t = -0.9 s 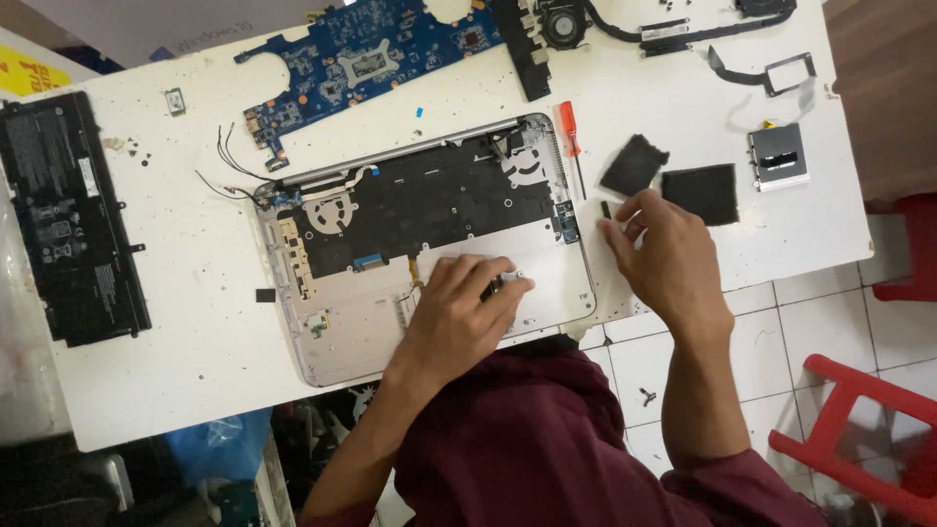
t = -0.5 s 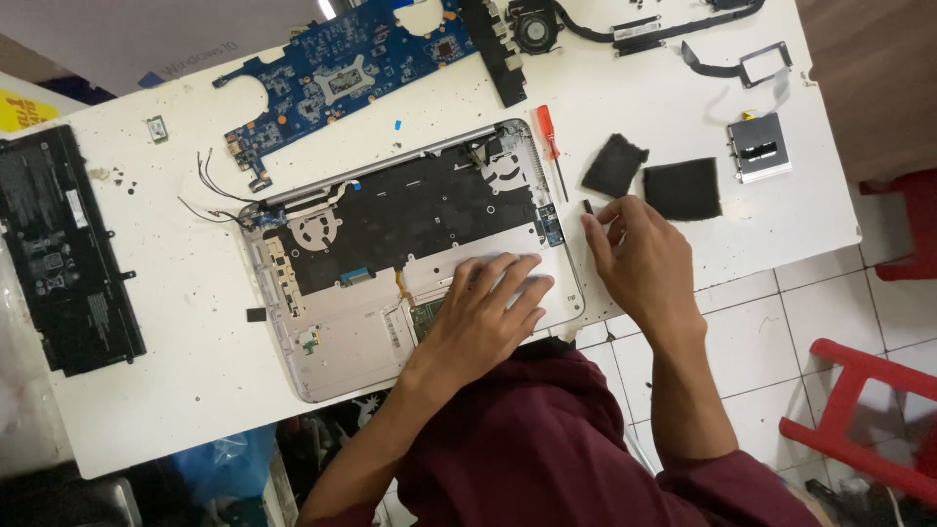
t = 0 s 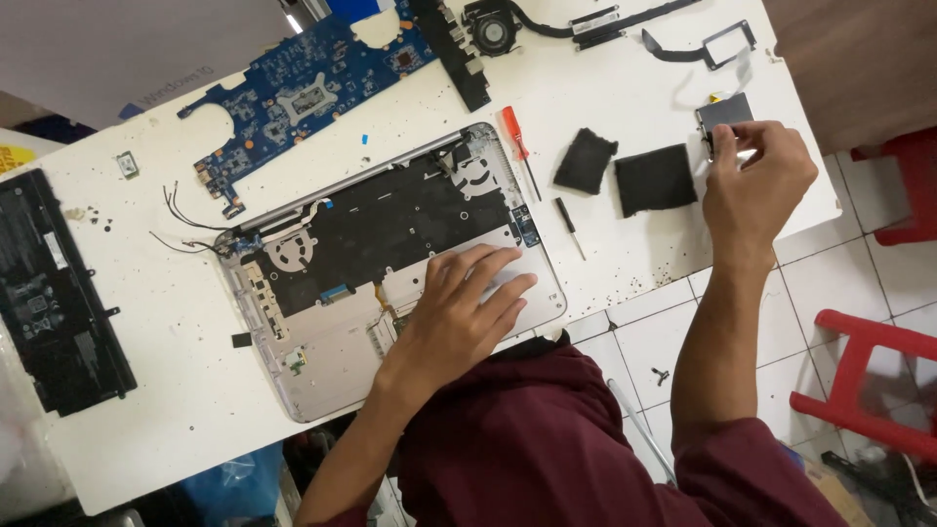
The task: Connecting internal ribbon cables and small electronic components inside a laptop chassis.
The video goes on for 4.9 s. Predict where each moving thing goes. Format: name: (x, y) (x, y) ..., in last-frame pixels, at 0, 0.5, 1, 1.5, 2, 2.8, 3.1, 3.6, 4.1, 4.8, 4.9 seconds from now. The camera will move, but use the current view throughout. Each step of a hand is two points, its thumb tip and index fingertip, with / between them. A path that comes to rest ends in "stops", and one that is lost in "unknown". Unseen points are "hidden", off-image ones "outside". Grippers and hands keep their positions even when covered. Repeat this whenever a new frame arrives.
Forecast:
black and silver card reader module with white ribbon cable: (726, 123) (769, 120) (524, 290) (504, 297) (511, 291) (512, 285) (512, 286) stops
left hand: (518, 298)/(529, 279) (510, 297)/(521, 282) (531, 348)/(485, 242) (512, 336)/(490, 270) (519, 328)/(498, 267) (517, 314)/(495, 265) (512, 324)/(495, 269) (513, 319)/(495, 267) (519, 311)/(503, 268) stops
right hand: (724, 127)/(728, 134) (791, 125)/(779, 139) (568, 280)/(557, 297) (519, 303)/(520, 304) (535, 294)/(531, 298) (527, 293)/(526, 295) (531, 294)/(529, 299) (523, 289)/(520, 293) (544, 288)/(541, 284) (577, 292)/(553, 301) (575, 293)/(555, 302)

